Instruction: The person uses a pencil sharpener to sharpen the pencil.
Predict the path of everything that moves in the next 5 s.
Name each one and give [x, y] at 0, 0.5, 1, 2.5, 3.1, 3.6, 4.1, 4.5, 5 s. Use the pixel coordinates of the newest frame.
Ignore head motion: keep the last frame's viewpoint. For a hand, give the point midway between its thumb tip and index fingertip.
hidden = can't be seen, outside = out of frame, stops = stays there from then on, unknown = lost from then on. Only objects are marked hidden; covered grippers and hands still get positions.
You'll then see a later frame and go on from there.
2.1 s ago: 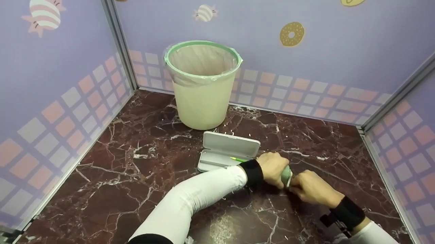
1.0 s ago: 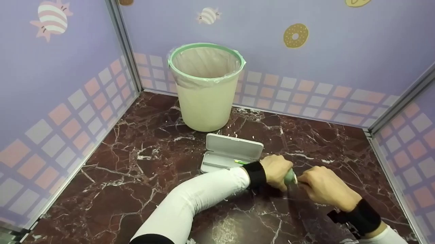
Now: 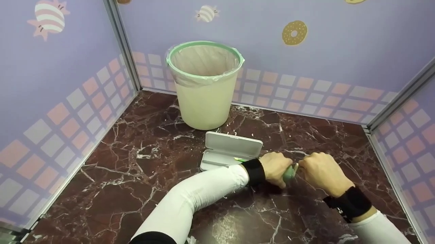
right hand: [303, 168] [298, 166] [297, 178] [302, 186] [303, 181] [301, 169] [297, 161] [295, 161] [294, 179]

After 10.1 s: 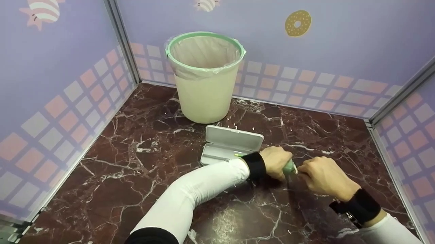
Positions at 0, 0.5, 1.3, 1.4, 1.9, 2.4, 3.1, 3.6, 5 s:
right hand: [301, 175] [300, 163] [299, 168] [297, 171] [292, 179] [297, 181] [302, 173] [303, 169] [299, 168]

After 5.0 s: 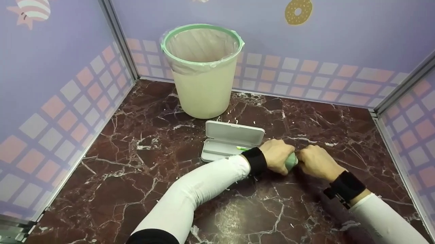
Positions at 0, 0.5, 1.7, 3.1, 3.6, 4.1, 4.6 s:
right hand: [301, 161] [299, 172] [304, 163] [302, 163] [297, 172] [295, 175] [300, 169]

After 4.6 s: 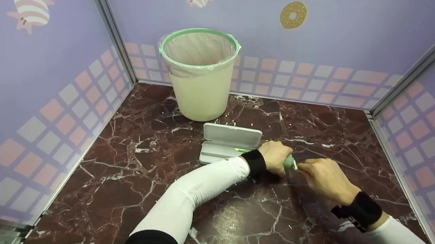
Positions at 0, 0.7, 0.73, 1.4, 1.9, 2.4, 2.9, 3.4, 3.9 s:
right hand: [297, 170] [299, 160] [298, 159] [298, 153] [298, 162] [297, 166] [293, 176] [302, 171] [303, 163]

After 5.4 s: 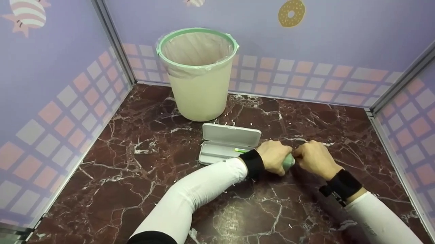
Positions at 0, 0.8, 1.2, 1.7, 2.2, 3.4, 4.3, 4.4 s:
right hand: [294, 157] [294, 174] [293, 176] [298, 166] [298, 152] [294, 170] [303, 167] [301, 161]

